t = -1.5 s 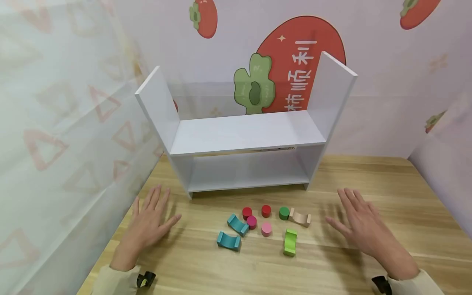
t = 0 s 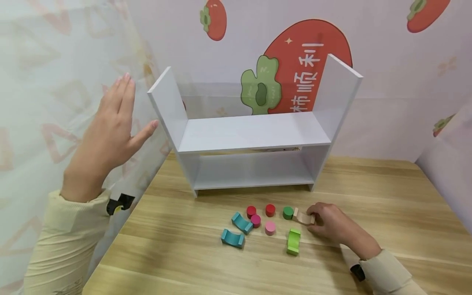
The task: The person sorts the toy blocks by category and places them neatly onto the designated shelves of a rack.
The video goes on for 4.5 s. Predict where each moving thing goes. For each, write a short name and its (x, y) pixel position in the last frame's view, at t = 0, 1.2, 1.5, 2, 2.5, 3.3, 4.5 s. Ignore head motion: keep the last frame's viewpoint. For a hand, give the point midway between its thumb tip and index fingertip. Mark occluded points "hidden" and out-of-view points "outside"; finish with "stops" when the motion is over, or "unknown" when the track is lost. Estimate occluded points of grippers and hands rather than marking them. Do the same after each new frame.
beige wooden arch block: (303, 217) (304, 211) (300, 198) (276, 178) (243, 156) (201, 139) (194, 141)
left hand: (144, 101) (161, 92) unknown
right hand: (309, 224) (311, 215) (306, 204) (284, 182) (250, 159) (208, 142) (202, 143)

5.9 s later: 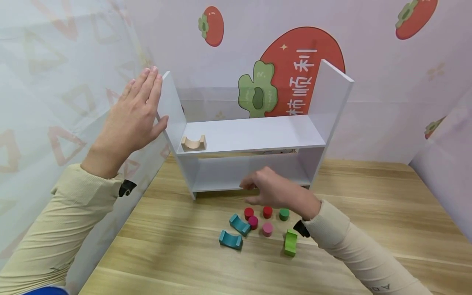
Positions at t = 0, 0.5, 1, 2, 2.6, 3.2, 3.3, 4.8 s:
teal arch block: (240, 225) (240, 225) (240, 225) (240, 224) (237, 224) (236, 212) (237, 205) (225, 139)
right hand: (242, 198) (250, 228) (252, 236) (246, 236) (243, 233) (241, 215) (243, 208) (231, 139)

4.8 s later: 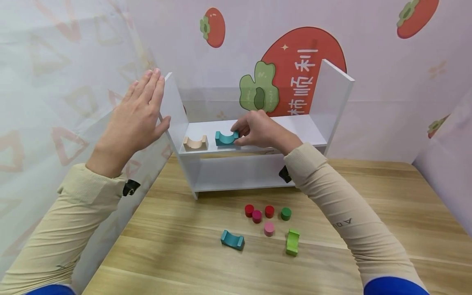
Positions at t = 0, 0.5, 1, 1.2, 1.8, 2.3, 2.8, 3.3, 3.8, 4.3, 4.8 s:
teal arch block: (232, 240) (232, 240) (232, 240) (232, 240) (232, 240) (232, 240) (232, 240) (232, 240) (231, 237) (232, 228) (240, 206)
right hand: (232, 139) (232, 141) (232, 140) (235, 136) (242, 154) (238, 197) (237, 232) (239, 248) (238, 242) (240, 231) (249, 207)

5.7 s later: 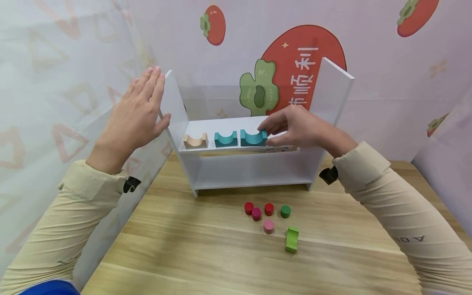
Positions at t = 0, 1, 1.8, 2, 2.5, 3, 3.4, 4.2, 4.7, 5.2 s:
right hand: (263, 137) (264, 135) (266, 135) (265, 135) (271, 130) (278, 148) (284, 180) (292, 227) (291, 235) (293, 235)

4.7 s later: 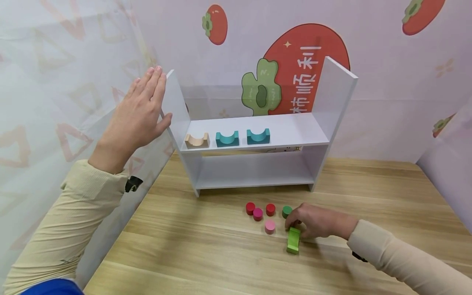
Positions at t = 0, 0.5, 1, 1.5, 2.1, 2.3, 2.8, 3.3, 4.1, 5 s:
lime green arch block: (294, 240) (292, 240) (291, 214) (293, 176) (294, 138) (292, 133) stops
right hand: (293, 236) (295, 236) (296, 213) (300, 177) (304, 140) (301, 135) (297, 134) (297, 136) (297, 131) (291, 193)

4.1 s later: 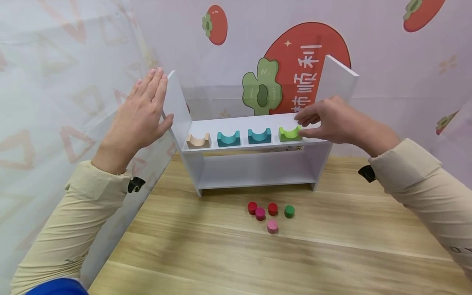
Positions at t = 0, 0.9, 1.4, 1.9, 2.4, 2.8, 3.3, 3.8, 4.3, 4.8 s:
green cylinder block: (289, 211) (289, 211) (289, 211) (289, 211) (289, 212) (289, 209) (281, 196) (265, 192) (244, 189) (221, 182)
right hand: (298, 130) (293, 192) (291, 208) (291, 213) (289, 214) (288, 211) (281, 199) (264, 195) (243, 192) (220, 186)

